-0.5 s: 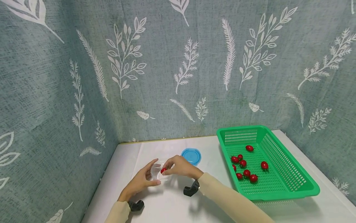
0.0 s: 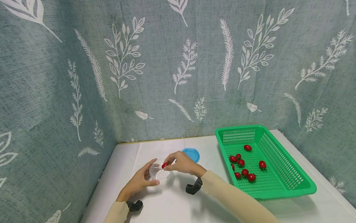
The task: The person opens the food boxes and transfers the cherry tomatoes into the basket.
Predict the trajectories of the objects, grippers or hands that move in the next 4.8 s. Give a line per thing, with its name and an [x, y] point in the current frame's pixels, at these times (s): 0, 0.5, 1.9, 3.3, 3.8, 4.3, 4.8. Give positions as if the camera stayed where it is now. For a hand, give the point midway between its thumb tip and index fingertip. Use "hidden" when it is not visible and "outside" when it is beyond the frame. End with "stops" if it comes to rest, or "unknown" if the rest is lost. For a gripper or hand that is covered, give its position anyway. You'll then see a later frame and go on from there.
red cherry tomato: [165, 165] [173, 162] [200, 154] [235, 150] [243, 153] [248, 155] [251, 169]
right hand: [159, 167] [167, 163] [193, 155] [228, 151] [237, 153] [241, 154] [243, 154]

